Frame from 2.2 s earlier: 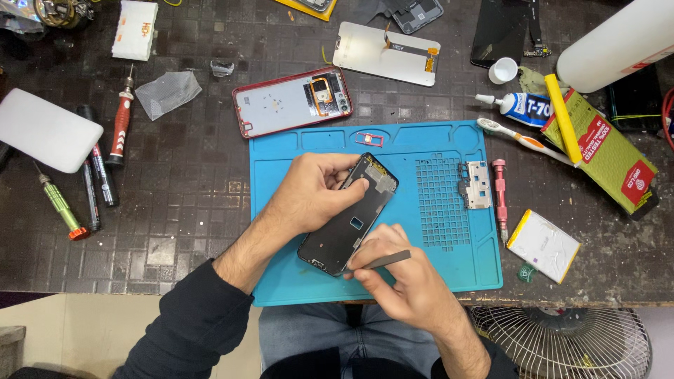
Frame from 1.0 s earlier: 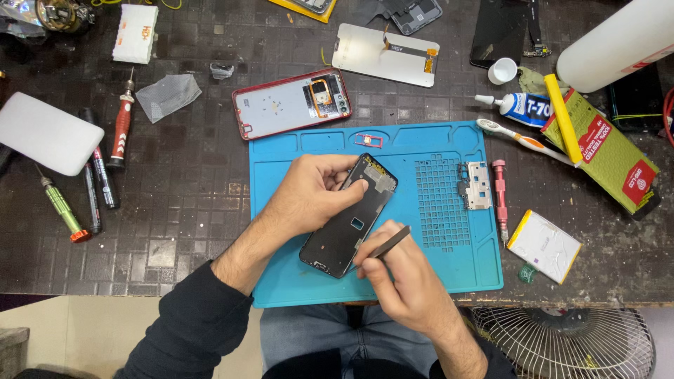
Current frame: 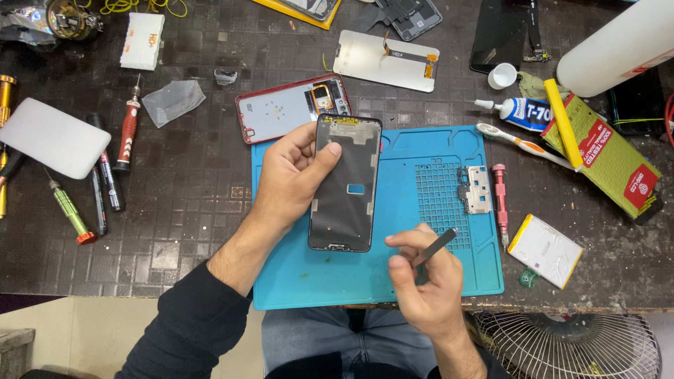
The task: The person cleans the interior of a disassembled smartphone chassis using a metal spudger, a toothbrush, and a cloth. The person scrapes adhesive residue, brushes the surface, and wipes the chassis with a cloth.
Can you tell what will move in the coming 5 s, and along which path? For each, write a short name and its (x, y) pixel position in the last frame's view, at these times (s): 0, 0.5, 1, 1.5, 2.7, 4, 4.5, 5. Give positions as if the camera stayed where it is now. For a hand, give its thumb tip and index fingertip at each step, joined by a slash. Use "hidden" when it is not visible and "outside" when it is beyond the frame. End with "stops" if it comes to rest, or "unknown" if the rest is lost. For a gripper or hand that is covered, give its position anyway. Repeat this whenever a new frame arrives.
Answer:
black phone chassis: (344, 183) (345, 182) (364, 193) (352, 195) stops
metal tweezers: (430, 251) (408, 263) (452, 259) (450, 241) (430, 255) (424, 257) (413, 253) (412, 253)
left hand: (336, 148)/(345, 131) (332, 143)/(340, 124) (358, 175)/(348, 146) (357, 180)/(340, 154) stops
right hand: (391, 258)/(390, 243) (383, 264)/(390, 259) (429, 247)/(414, 220) (431, 240)/(429, 229) (408, 250)/(411, 249) (399, 253)/(399, 252) (391, 252)/(387, 250) (389, 251)/(384, 250)

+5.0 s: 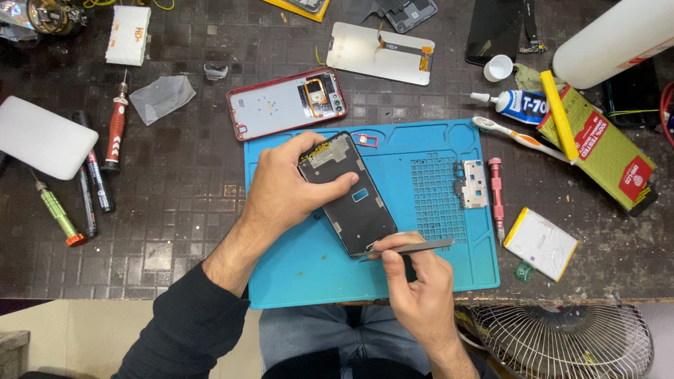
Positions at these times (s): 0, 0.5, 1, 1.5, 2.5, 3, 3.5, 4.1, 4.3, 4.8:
black phone chassis: (348, 195) (346, 200) (344, 209) (327, 203) (334, 222) (335, 230) (338, 236) (340, 245) (339, 261) (372, 213)
metal tweezers: (406, 249) (432, 241) (434, 221) (443, 164) stops
white and orange toothbrush: (520, 138) (520, 138) (520, 138) (520, 138) (549, 127) (406, 252) (453, 239) (483, 220) (447, 242) (460, 224)
left hand: (352, 180)/(335, 149) (354, 184)/(343, 171) (363, 230)/(355, 166) (328, 196)/(354, 163) (350, 185)/(374, 181) (358, 199)/(378, 202) (362, 213)/(380, 213) (365, 221)/(385, 224) (370, 243)/(391, 246) (288, 143)/(388, 174)
right hand: (384, 248)/(378, 247) (426, 244)/(408, 251) (426, 232)/(437, 190) (502, 185)/(486, 165) (533, 141)/(554, 126) (415, 265)/(376, 244) (447, 250)/(418, 227) (486, 233)/(463, 199) (439, 247)/(450, 214) (457, 223)/(444, 221)

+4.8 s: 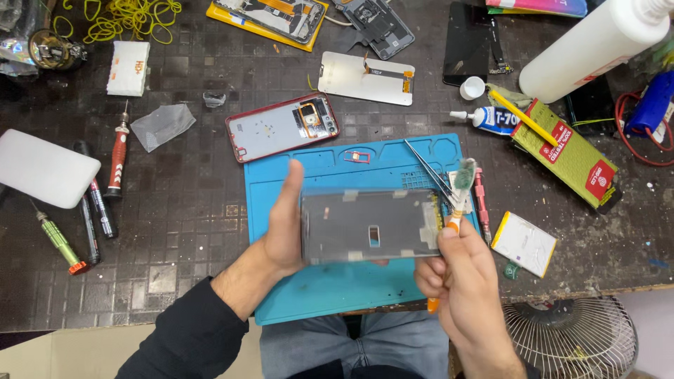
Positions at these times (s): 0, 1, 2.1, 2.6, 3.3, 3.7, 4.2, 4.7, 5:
black phone chassis: (371, 225) (307, 195) (300, 199) (299, 202) (297, 200) (302, 202) (344, 237) (340, 243) (339, 219)
white and orange toothbrush: (451, 232) (366, 298) (371, 297) (387, 281) (375, 305) (341, 340) (427, 312) (437, 301) (440, 293)
left hand: (292, 164)/(383, 188) (322, 203)/(352, 189) (333, 216)/(348, 197) (331, 219)/(345, 198) (324, 221)/(343, 201) (320, 215)/(351, 197) (359, 245)/(383, 239) (353, 233)/(370, 246) (343, 225)/(359, 202)
right hand: (448, 230)/(436, 230) (358, 307)/(359, 266) (375, 309)/(354, 268) (384, 303)/(367, 254) (379, 319)/(355, 275) (337, 347)/(324, 301) (426, 324)/(424, 281) (435, 309)/(435, 268) (437, 301)/(436, 263)

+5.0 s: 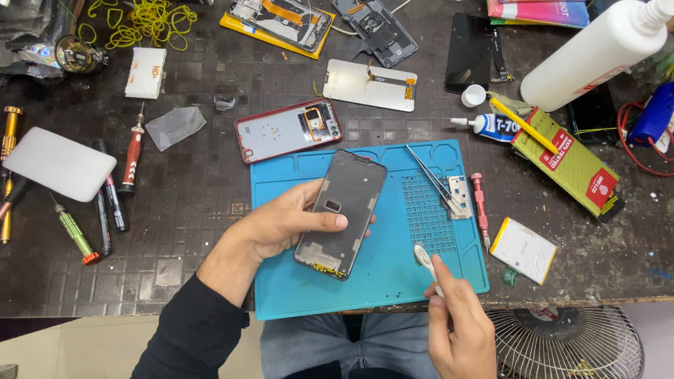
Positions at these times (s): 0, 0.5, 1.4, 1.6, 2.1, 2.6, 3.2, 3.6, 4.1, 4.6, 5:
black phone chassis: (341, 214) (354, 229) (359, 228) (360, 226) (357, 226) (358, 228) (361, 232) stops
white and orange toothbrush: (440, 290) (451, 268) (387, 298) (386, 312) (391, 315) (403, 293) (435, 283) (421, 285) (424, 280) (390, 315) (400, 307)
left hand: (345, 219)/(361, 198) (363, 217)/(371, 217) (369, 216)/(376, 213) (366, 214)/(373, 208) (364, 212)/(372, 209) (367, 215)/(366, 213) (374, 225)/(371, 216) (367, 242)/(367, 216) stops
right hand: (437, 297)/(437, 260) (445, 277)/(432, 240) (391, 319)/(361, 281) (395, 324)/(362, 290) (390, 327)/(362, 293) (407, 324)/(377, 268) (434, 303)/(420, 255) (418, 303)/(400, 253) (420, 305)/(397, 249) (394, 334)/(366, 279) (398, 333)/(374, 274)

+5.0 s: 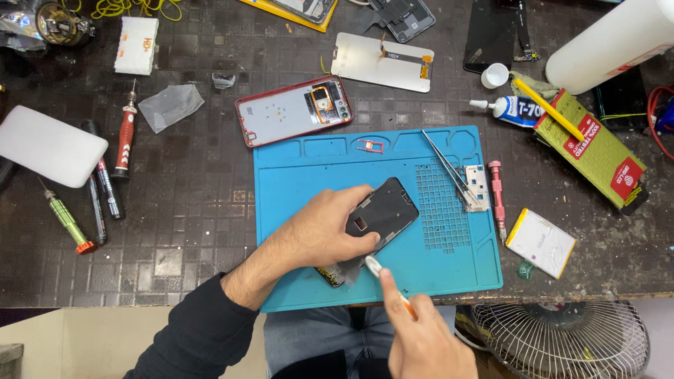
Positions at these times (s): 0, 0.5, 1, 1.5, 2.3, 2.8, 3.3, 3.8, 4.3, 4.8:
black phone chassis: (368, 231) (368, 231) (365, 231) (367, 227) (359, 246) (359, 273) (346, 243) (325, 231) (328, 225) (333, 225)
white and orange toothbrush: (406, 304) (374, 332) (356, 333) (422, 305) (455, 242) (434, 270) (400, 291) (430, 288) (416, 279) (410, 277)
left hand: (374, 240)/(376, 207) (374, 240)/(376, 208) (372, 239)/(376, 204) (375, 234)/(379, 202) (370, 249)/(385, 225) (325, 187)/(378, 237) (332, 287)/(366, 186) (323, 215)/(367, 187) (305, 206)/(369, 203) (316, 203)/(369, 205)
right hand: (403, 331)/(381, 271) (376, 350)/(353, 298) (365, 349)/(342, 301) (419, 316)/(418, 274) (467, 244)/(441, 218) (426, 278)/(421, 242) (393, 291)/(397, 260) (427, 304)/(428, 261) (417, 296)/(395, 250) (409, 296)/(391, 243)

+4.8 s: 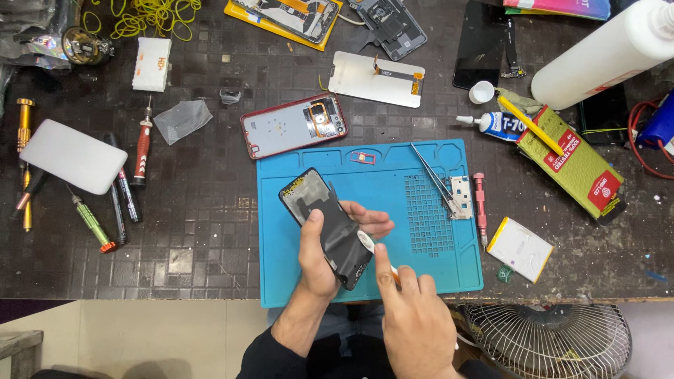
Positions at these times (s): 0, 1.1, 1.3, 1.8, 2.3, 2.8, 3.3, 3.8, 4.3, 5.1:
black phone chassis: (326, 228) (324, 229) (326, 226) (324, 228) (327, 227) (341, 225) (345, 224) (352, 225) stops
white and orange toothbrush: (398, 277) (393, 266) (391, 256) (410, 283) (390, 253) (423, 273) (408, 264) (417, 280) (408, 262) (402, 263)
left hand: (311, 208)/(361, 211) (318, 210)/(371, 206) (325, 215)/(372, 203) (319, 216)/(367, 194) (335, 222)/(375, 203) (346, 217)/(362, 187) (351, 215)/(370, 196) (354, 216)/(373, 200) stops
right hand: (397, 295)/(381, 245) (397, 295)/(373, 240) (397, 283)/(372, 229) (412, 303)/(386, 253) (396, 280)/(373, 230) (422, 291)/(404, 242) (410, 282)/(389, 236) (416, 301)/(391, 241) (411, 293)/(390, 236) (406, 294)/(394, 235)

